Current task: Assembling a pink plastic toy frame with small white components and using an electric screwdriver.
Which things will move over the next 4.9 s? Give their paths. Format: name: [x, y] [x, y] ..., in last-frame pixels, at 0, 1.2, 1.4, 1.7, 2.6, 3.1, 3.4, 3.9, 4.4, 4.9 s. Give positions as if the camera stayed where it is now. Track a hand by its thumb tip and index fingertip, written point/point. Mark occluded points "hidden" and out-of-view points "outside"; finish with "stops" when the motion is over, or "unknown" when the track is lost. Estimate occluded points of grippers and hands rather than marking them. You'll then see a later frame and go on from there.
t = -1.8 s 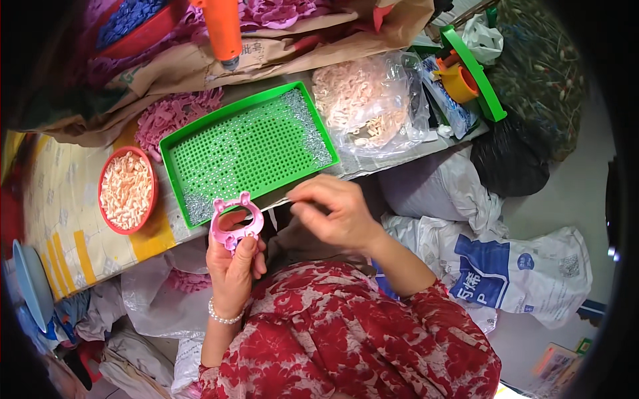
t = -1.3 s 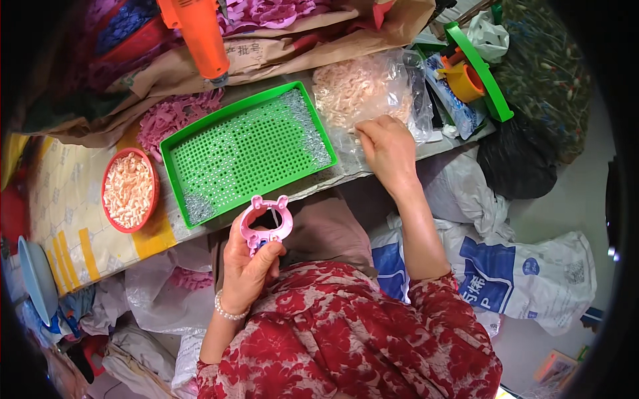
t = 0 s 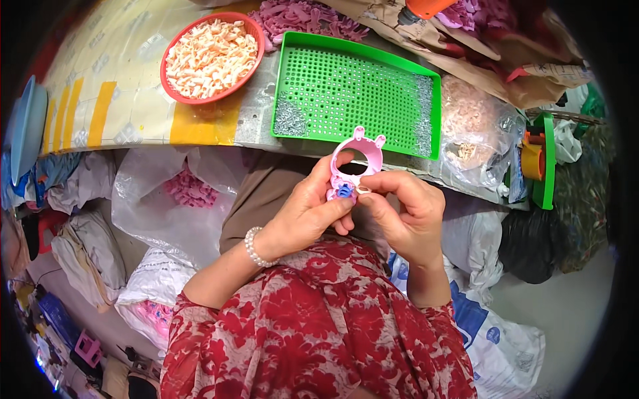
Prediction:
pink ring-shaped toy frame: [355, 166] [353, 164] [354, 170] [356, 170] [356, 174] [357, 179] [355, 179] [352, 178] [331, 149] [278, 116]
small white plastic component: [363, 190] [340, 189] [347, 191] [356, 194] [359, 192] [364, 194] [361, 196] hidden hidden hidden
left hand: [352, 199]/[352, 157] [352, 202]/[353, 163] [351, 202]/[353, 160] [351, 203]/[353, 157] [351, 192]/[352, 157] [352, 199]/[348, 159] [360, 204]/[351, 165] [353, 200]/[347, 164] [331, 171]/[323, 135] [280, 135]/[260, 93]
right hand: [365, 196]/[369, 183] [353, 193]/[355, 184] [351, 189]/[366, 167] [369, 174]/[388, 143] [380, 162]/[380, 155] [379, 168]/[381, 159] [375, 170]/[378, 160] [376, 174]/[377, 162] [362, 129]/[358, 126] [324, 21]/[332, 21]

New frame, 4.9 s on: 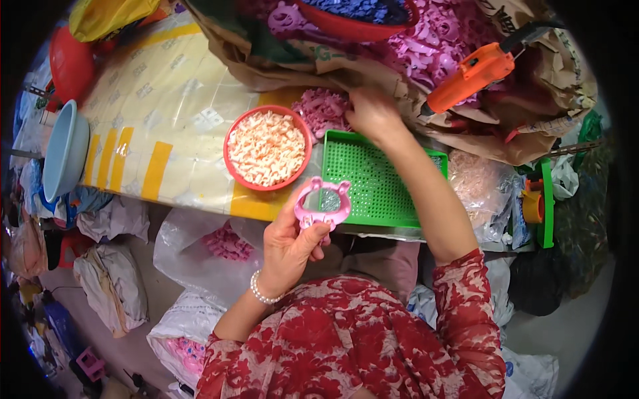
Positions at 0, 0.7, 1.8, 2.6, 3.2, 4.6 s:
pink ring-shaped toy frame: [323, 204] [328, 208] [352, 213] [359, 217] [364, 219] [341, 214]
small pink toy limb piece: hidden [351, 103] [378, 228] [388, 233] [382, 228] hidden
left hand: [326, 221]/[308, 183] [329, 228]/[319, 193] [348, 224]/[353, 197] [352, 224]/[361, 203] [362, 236]/[366, 216] [346, 230]/[344, 213]
right hand: [351, 107]/[356, 105] [358, 113]/[361, 111] [374, 235]/[379, 223] [386, 242]/[387, 222] [377, 237]/[376, 222] [349, 253]/[366, 202]

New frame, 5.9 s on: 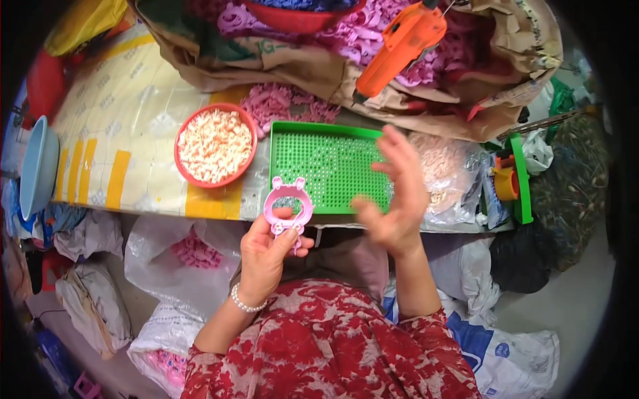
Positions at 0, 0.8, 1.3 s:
orange electric screwdriver: [402, 48] [416, 80] [424, 104]
left hand: [293, 229]/[292, 210] [290, 232]/[283, 210] [306, 241]/[296, 210]
right hand: [352, 196]/[385, 140] [390, 104]/[389, 67] [402, 111]/[396, 93]

